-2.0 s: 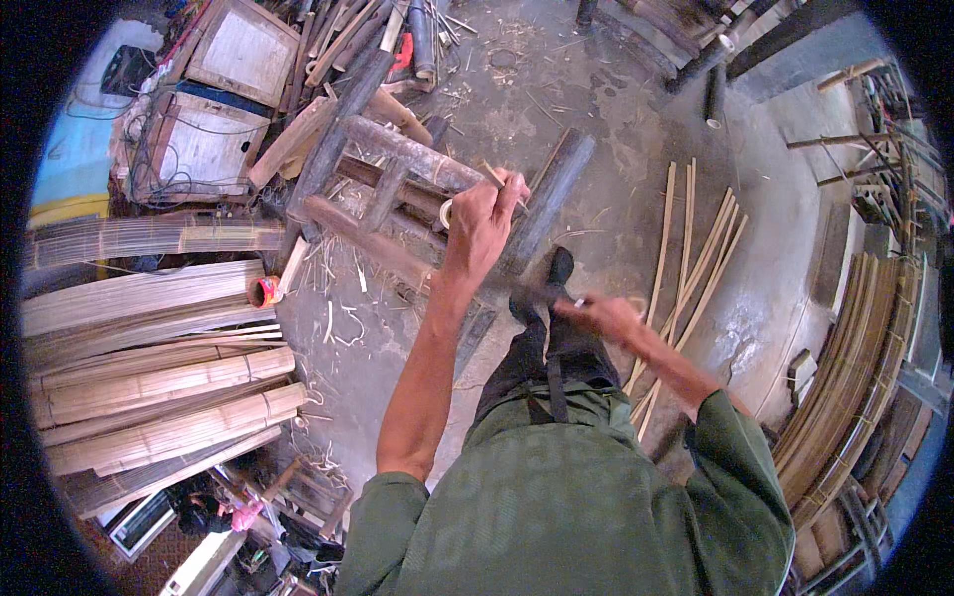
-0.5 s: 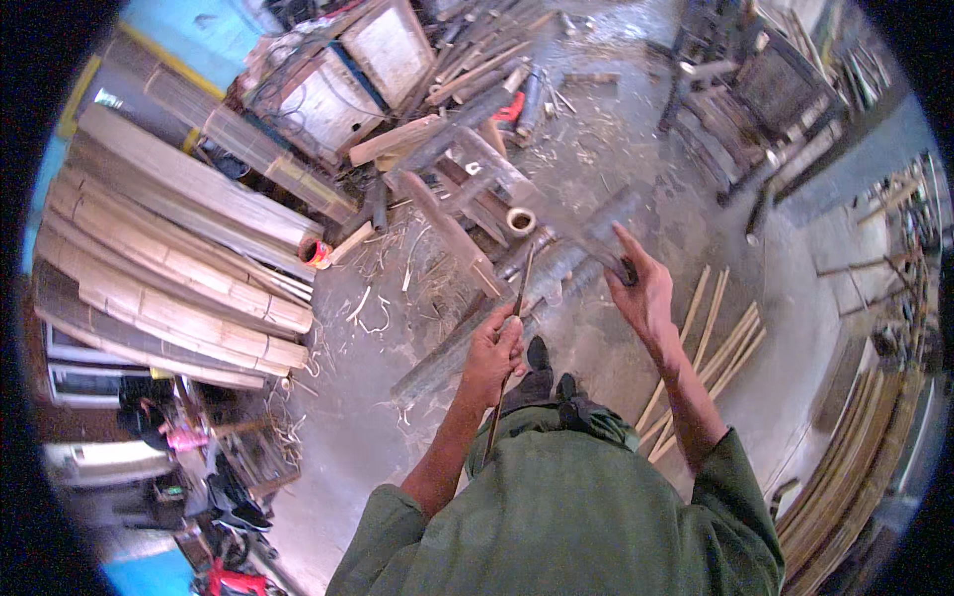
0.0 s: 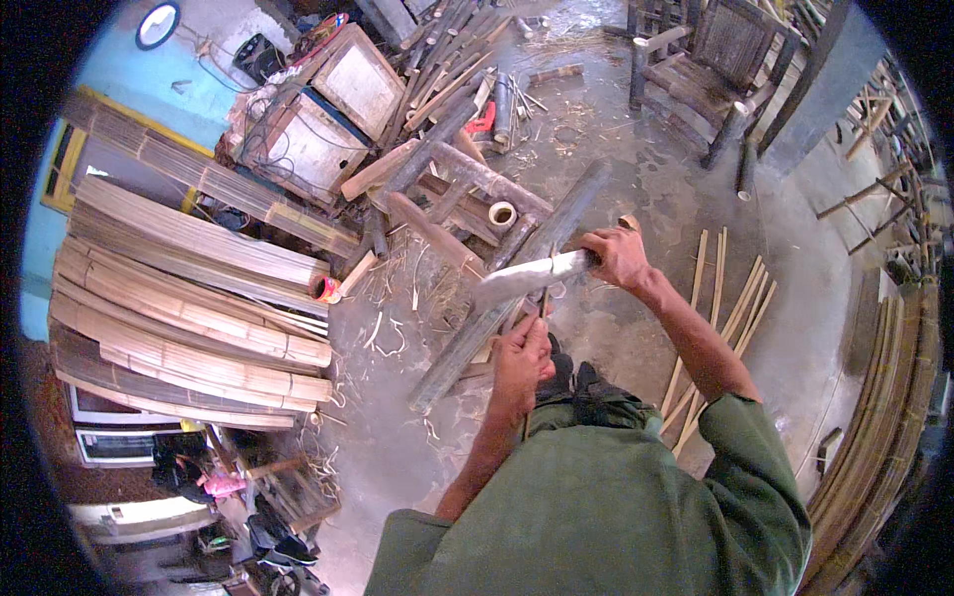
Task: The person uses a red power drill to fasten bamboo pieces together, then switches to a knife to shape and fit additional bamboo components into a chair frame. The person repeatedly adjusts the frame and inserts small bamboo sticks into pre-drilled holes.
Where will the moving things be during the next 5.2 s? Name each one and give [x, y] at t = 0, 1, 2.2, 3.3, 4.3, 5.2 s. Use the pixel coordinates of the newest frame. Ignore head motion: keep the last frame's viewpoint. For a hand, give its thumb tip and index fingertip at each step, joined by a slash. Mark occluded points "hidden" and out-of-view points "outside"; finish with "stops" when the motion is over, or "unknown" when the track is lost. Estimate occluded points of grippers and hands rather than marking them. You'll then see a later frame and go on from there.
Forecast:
long-bladed knife: [544, 270] [601, 204] [664, 164] [652, 350] [400, 196] [441, 127]
thin bamboo stick: [537, 331] [522, 317] [402, 389] [440, 252] [485, 253] [506, 254]
left hand: [543, 322]/[551, 310] [515, 327]/[530, 316] [369, 341]/[367, 328] [488, 276]/[488, 275] [485, 240]/[490, 250] [499, 239]/[503, 248]
right hand: [588, 259]/[585, 246] [621, 214]/[624, 203] [659, 200]/[659, 197] [641, 396]/[645, 388] [445, 238]/[452, 230] [484, 206]/[496, 166]

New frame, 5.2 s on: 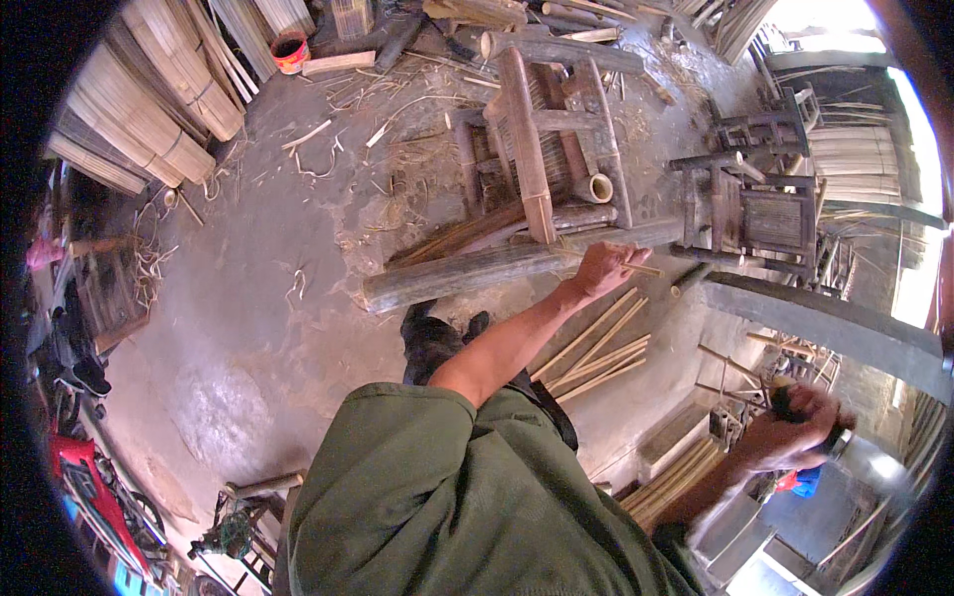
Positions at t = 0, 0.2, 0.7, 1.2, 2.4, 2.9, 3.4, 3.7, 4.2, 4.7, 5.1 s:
long-bladed knife: [850, 447] [672, 308] [695, 303] [760, 293] [671, 301] [710, 293] [643, 309] [581, 301] [541, 291] [565, 285] [573, 290]
thin bamboo stick: [634, 267] [645, 278] [629, 256] [624, 256] [632, 269] [617, 254] [610, 255] [605, 256] [595, 249] [576, 243] [561, 240]
left hand: [644, 254]/[632, 258] [650, 257]/[645, 254] [636, 266]/[635, 259] [636, 250]/[624, 251] [633, 259]/[639, 247] [623, 264]/[622, 256] [622, 248]/[614, 240] [617, 267]/[615, 254] [600, 238]/[589, 251] [576, 229]/[563, 243] [557, 225]/[544, 240]
right hand: [798, 394]/[813, 387] [644, 373]/[663, 357] [653, 375]/[669, 362] [709, 357]/[715, 351] [654, 360]/[664, 355] [665, 350]/[674, 349] [610, 354]/[633, 333] [558, 332]/[554, 330] [530, 316]/[530, 313] [553, 313]/[553, 311] [554, 314]/[551, 312]

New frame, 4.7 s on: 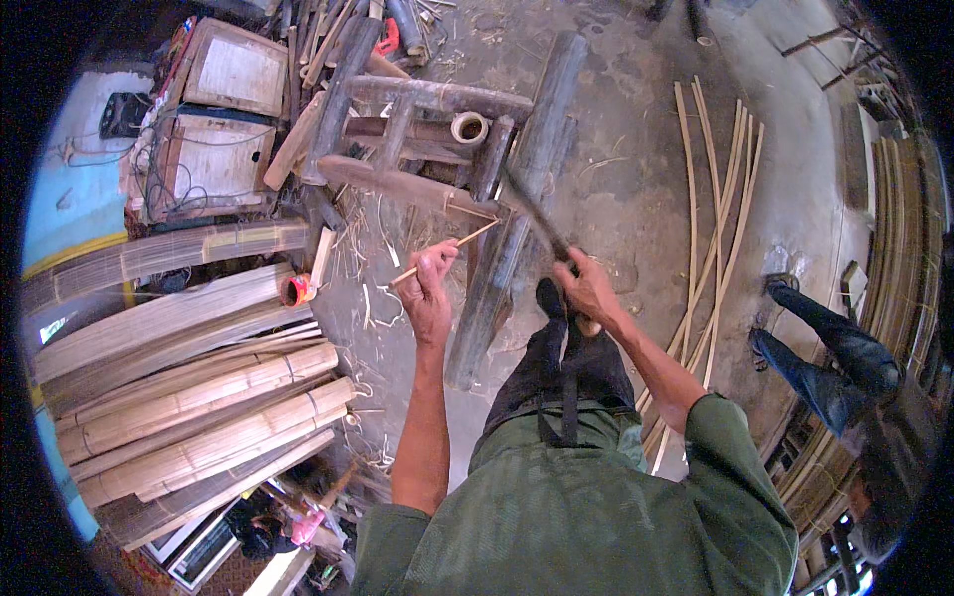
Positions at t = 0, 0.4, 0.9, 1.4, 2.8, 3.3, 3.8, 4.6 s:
long-bladed knife: [546, 228] [563, 214] [558, 232] [550, 237] [535, 280] [599, 196] [602, 163] [733, 80]
thin bamboo stick: [444, 252] [438, 263] [440, 262] [435, 280] [378, 372] [470, 323] [578, 198] hidden
left hand: [419, 258]/[443, 262] [410, 274]/[433, 279] [413, 272]/[433, 281] [397, 299]/[420, 307] [364, 369]/[384, 363] [430, 320]/[460, 316] [535, 177]/[559, 182] [548, 94]/[570, 116]
right hand: [560, 262]/[568, 253] [569, 256]/[574, 249] [570, 269]/[574, 262] [566, 273]/[571, 264] [576, 299]/[558, 283] [604, 247]/[612, 246] [641, 223]/[646, 211] [745, 107]/[751, 117]

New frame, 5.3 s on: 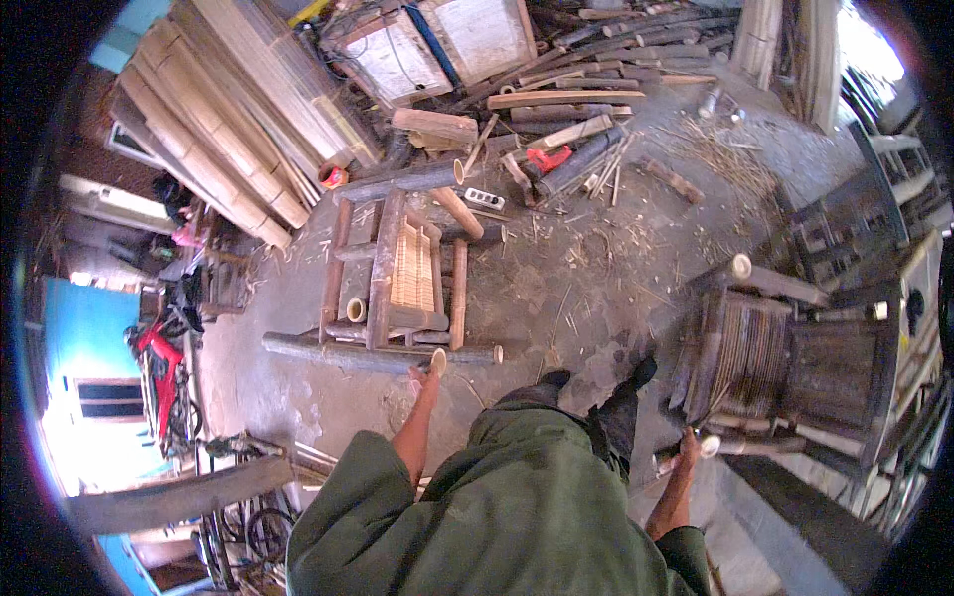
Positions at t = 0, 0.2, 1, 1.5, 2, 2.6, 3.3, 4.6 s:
long-bladed knife: [707, 413] [733, 393] [730, 388] hidden hidden hidden hidden hidden
bamboo chair frame with pale slatted seat: [388, 276] [388, 276] [388, 276] [388, 276] [388, 276] [388, 276] [382, 298] [355, 275]
left hand: [430, 367]/[419, 369] [465, 397]/[457, 397] [531, 463]/[524, 467] [551, 437]/[547, 440] [534, 418]/[534, 420] [444, 385]/[452, 393] [463, 387]/[465, 415] [399, 361]/[406, 380]
right hand: [686, 422]/[679, 433] [716, 397]/[709, 406] [721, 391]/[729, 389] [699, 323]/[699, 325] [670, 297]/[671, 301] [573, 244]/[576, 250] [438, 182]/[449, 181] [425, 164]/[443, 166]

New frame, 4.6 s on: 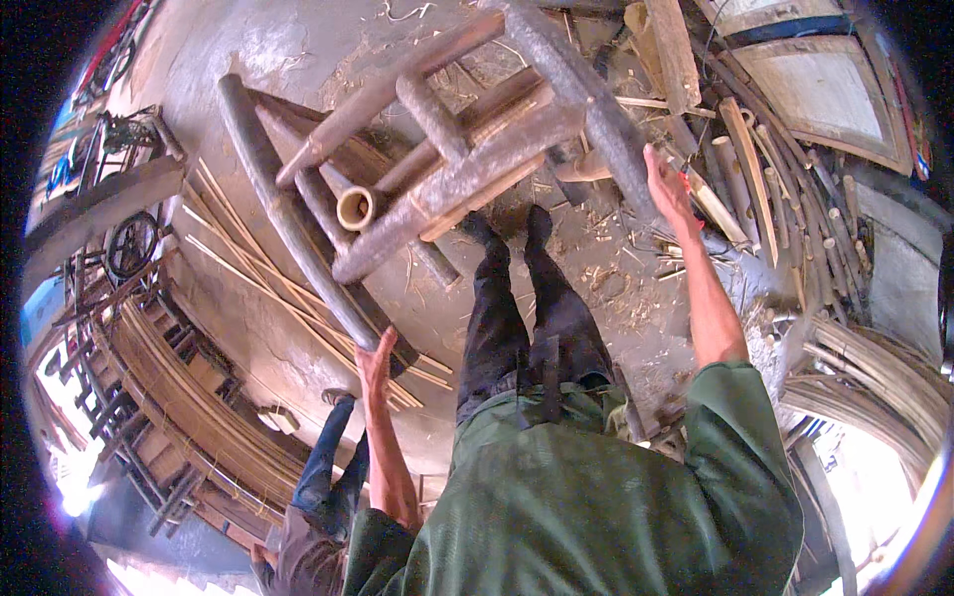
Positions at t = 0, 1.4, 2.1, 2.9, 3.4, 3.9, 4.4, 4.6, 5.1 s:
bamboo chair frame with pale slatted seat: [417, 156] [405, 114] [400, 90] [408, 84] [413, 109] [421, 182] [414, 178] [432, 185] [425, 171]
left hand: [391, 331]/[380, 330] [364, 304]/[335, 303] [314, 227]/[289, 238] [308, 230]/[286, 235] [341, 279]/[313, 275] [398, 342]/[381, 335] [366, 284]/[339, 286] [408, 209]/[384, 197] [435, 144]/[423, 148]
right hand: [649, 152]/[651, 156] [661, 75]/[672, 90] [670, 38]/[686, 63] [668, 44]/[680, 64] [666, 83]/[676, 102] [654, 187]/[658, 195] [670, 226]/[667, 231] [663, 231]/[662, 236] [642, 249]/[626, 255]

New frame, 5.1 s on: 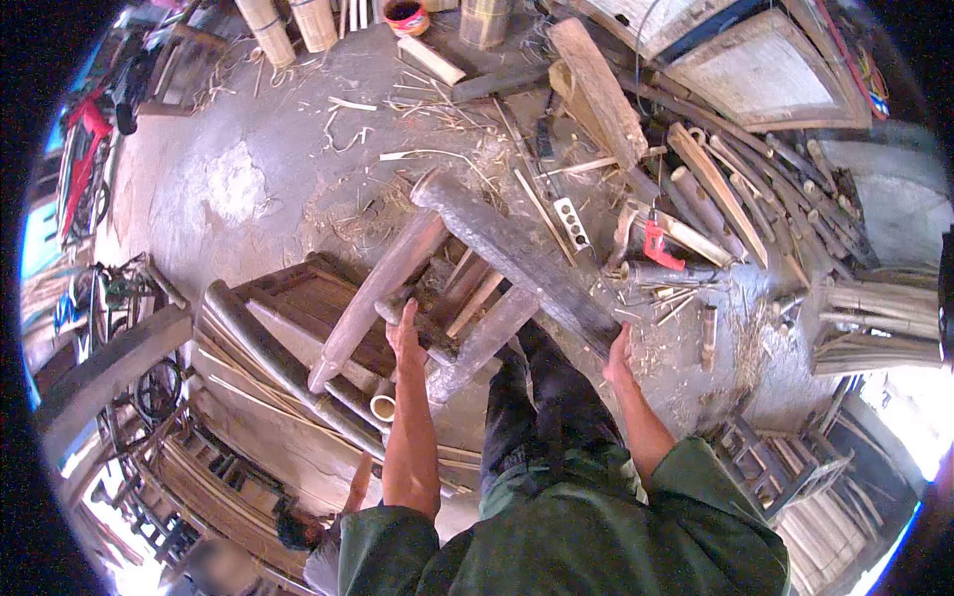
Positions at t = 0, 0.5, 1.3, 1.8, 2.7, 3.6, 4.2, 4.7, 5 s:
long-bladed knife: hidden hidden hidden hidden hidden [629, 501] [621, 499] [577, 522] [574, 505]
bamboo chair frame with pale slatted seat: [410, 320] [391, 319] [357, 280] [350, 267] [366, 243] [362, 257] stops
left hand: [411, 303]/[402, 301] [398, 311]/[395, 307] [317, 289]/[309, 281] [374, 416]/[383, 401] [391, 365]/[397, 343] [436, 502]/[428, 495] [526, 525]/[522, 517] [510, 518]/[502, 512] [492, 501]/[483, 496]
right hand: [626, 324]/[614, 328] [616, 318]/[602, 321] [517, 139]/[516, 159] [531, 258]/[535, 249] [516, 505]/[515, 501] [591, 501]/[590, 499] [604, 503]/[602, 505] [555, 532]/[552, 534] [555, 527]/[554, 526]

